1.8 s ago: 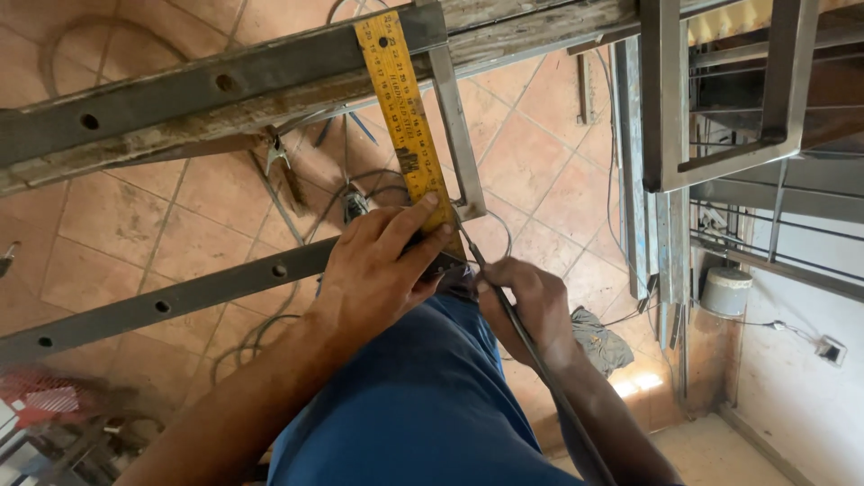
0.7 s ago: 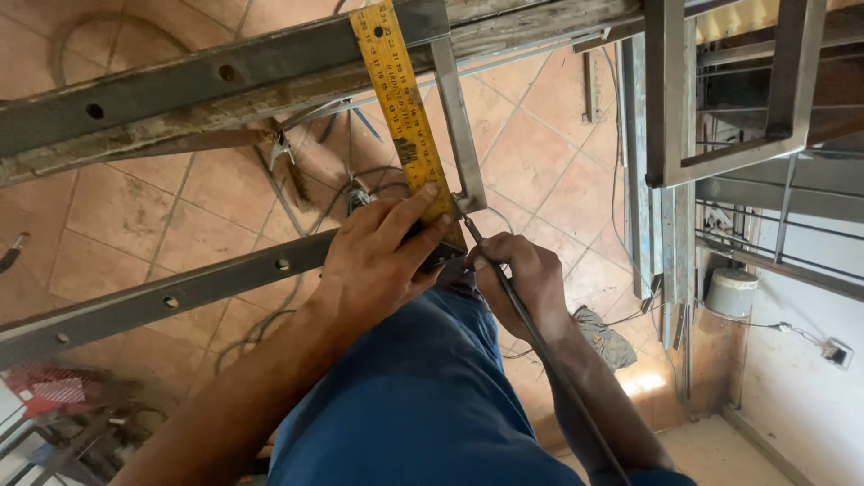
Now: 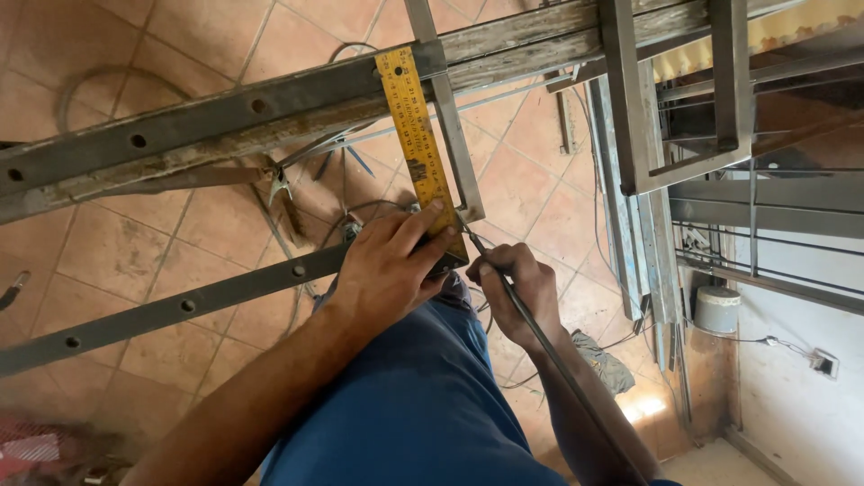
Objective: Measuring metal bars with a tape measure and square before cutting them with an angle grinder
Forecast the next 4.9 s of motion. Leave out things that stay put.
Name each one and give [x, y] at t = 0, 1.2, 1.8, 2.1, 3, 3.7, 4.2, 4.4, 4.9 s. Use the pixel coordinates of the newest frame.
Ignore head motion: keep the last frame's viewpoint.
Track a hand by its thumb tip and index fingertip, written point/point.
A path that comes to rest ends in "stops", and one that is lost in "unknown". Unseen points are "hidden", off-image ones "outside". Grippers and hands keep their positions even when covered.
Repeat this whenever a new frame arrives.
yellow try square: [420, 155] [641, 92] [684, 32] [655, 47] hidden hidden hidden hidden hidden
thin metal rod: [553, 359] [727, 122] outside outside hidden hidden hidden hidden hidden
left hand: [447, 263]/[452, 232] [637, 212]/[638, 220] [695, 81]/[687, 82] [663, 158]/[662, 162] [414, 433]/[410, 427] outside outside outside outside
right hand: [484, 266]/[486, 262] [711, 220]/[701, 200] outside outside [425, 399]/[411, 401] outside outside outside outside

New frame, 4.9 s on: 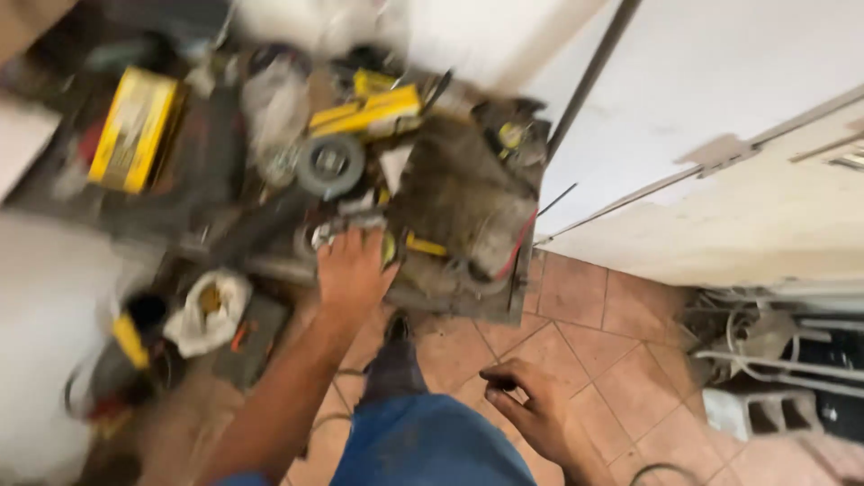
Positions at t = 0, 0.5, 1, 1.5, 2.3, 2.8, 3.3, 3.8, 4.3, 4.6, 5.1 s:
yellow tape measure: [385, 247] [572, 468] outside outside outside outside outside outside outside outside outside
left hand: [394, 268]/[377, 230] [518, 470]/[592, 437] outside outside outside outside outside outside outside outside outside
right hand: [488, 391]/[482, 375] outside/[581, 482] outside outside outside outside outside outside outside outside outside

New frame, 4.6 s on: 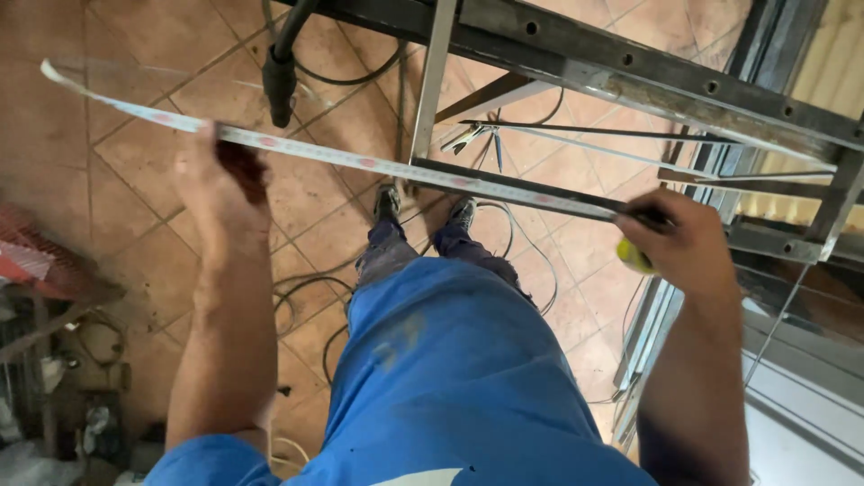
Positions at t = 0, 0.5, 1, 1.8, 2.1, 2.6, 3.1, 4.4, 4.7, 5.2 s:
yellow tape measure: [636, 252] [553, 235] [604, 233] [523, 229] [530, 228] [529, 236] [528, 236] [524, 237] [526, 238] [649, 250]
left hand: [207, 122]/[224, 137] [410, 171]/[410, 187] [287, 122]/[286, 128] [391, 155]/[386, 169] [394, 158]/[391, 167] [400, 164]/[394, 179] [404, 167]/[402, 173] [477, 247]/[479, 224] [485, 232]/[485, 224] [491, 223]/[487, 225]
right hand: [619, 223]/[625, 214] [527, 198]/[533, 191] [585, 195]/[592, 188] [513, 189]/[524, 185] [522, 190]/[533, 187] [519, 196]/[533, 195] [514, 194]/[529, 193] [511, 195]/[528, 188] [508, 198]/[524, 187] [622, 211]/[638, 207]

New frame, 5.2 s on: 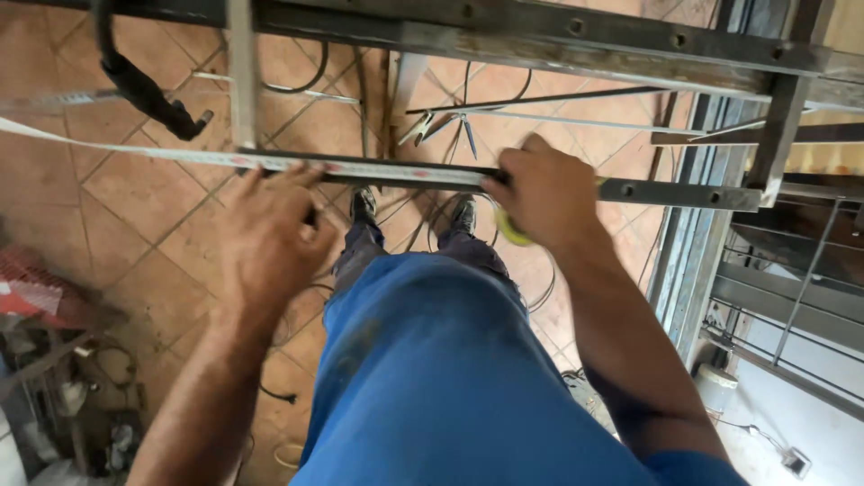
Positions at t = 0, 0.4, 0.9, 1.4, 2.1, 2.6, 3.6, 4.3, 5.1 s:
yellow tape measure: [513, 224] [497, 224] [502, 224] [718, 242] [705, 237] [781, 238] [796, 235] [794, 236] [650, 298]
left hand: [326, 211]/[317, 213] [336, 212]/[332, 208] [470, 224]/[464, 210] [469, 224]/[468, 232] [561, 229]/[566, 209] [683, 220]/[707, 195] [687, 207]/[701, 189] [686, 205]/[705, 188] [388, 265]/[402, 276]
right hand: [486, 184]/[508, 178] [479, 182]/[491, 176] [477, 181]/[487, 168] [691, 200]/[707, 206] [698, 196]/[707, 201] [760, 198]/[765, 195] [763, 199]/[775, 196] [769, 198]/[775, 191] [610, 292]/[586, 280]

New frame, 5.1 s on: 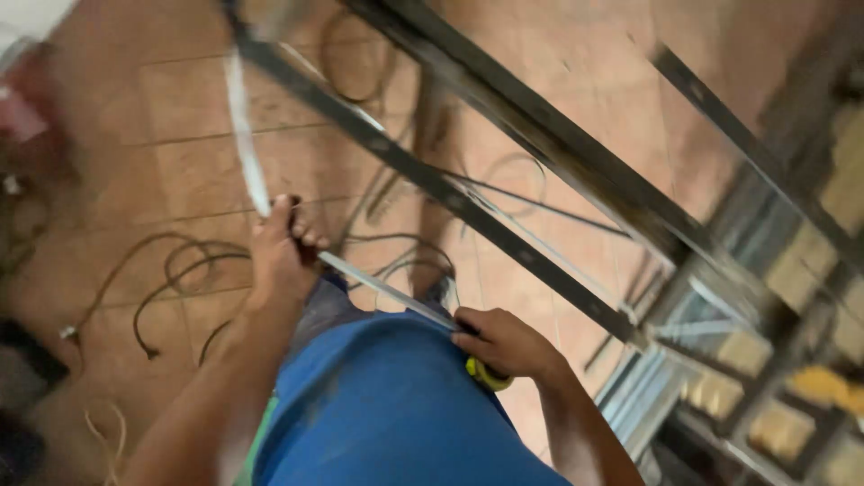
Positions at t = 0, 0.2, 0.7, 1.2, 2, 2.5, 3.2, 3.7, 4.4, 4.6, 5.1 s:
yellow tape measure: [489, 371] [405, 312] [188, 204] outside outside outside stops
left hand: [287, 192]/[292, 208] [204, 179]/[199, 193] outside outside outside outside outside outside outside outside outside
right hand: [454, 338]/[445, 322] [356, 289]/[371, 293] [122, 209]/[134, 206] outside outside outside outside outside outside outside outside

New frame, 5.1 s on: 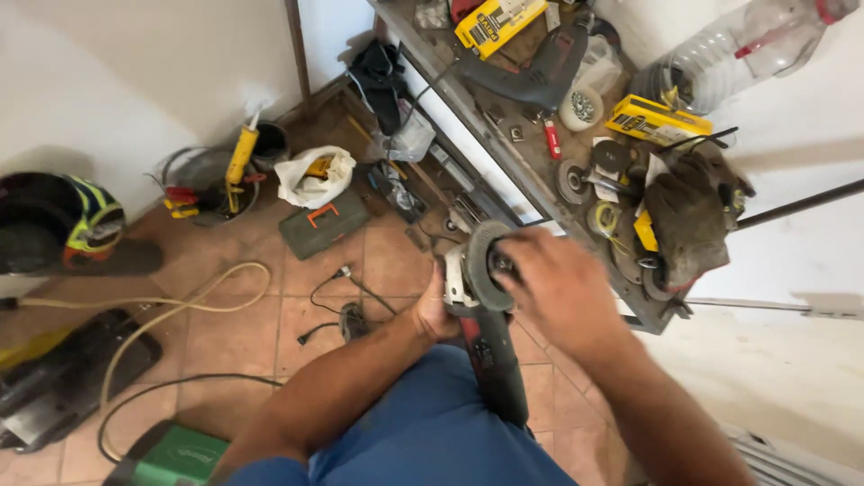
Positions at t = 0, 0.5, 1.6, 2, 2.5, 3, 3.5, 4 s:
angle grinder: [486, 337] [486, 339] [493, 334] [502, 281] [539, 230] [532, 244] [482, 280] [478, 292]
gray flap disc: [491, 266] [489, 269] [494, 265] [559, 179] [594, 113] stops
black cutting disc: [612, 157] [612, 157] [612, 157] [612, 157] [600, 149] [562, 163] [482, 199] [473, 223]
grinder lock nut: [502, 263] [504, 270] [552, 271] hidden hidden hidden hidden hidden
left hand: [447, 252]/[499, 269] [444, 253]/[496, 272] [447, 246]/[498, 268] [440, 216]/[503, 229] [467, 182]/[520, 184] [454, 185]/[523, 185] [417, 208]/[493, 213] [429, 216]/[495, 228]
right hand: [496, 273]/[501, 243] [506, 280]/[499, 251] [551, 241]/[539, 240] [583, 184]/[578, 192] [590, 173]/[606, 145] [556, 213]/[560, 136] [472, 246]/[481, 163] [502, 256]/[507, 181]

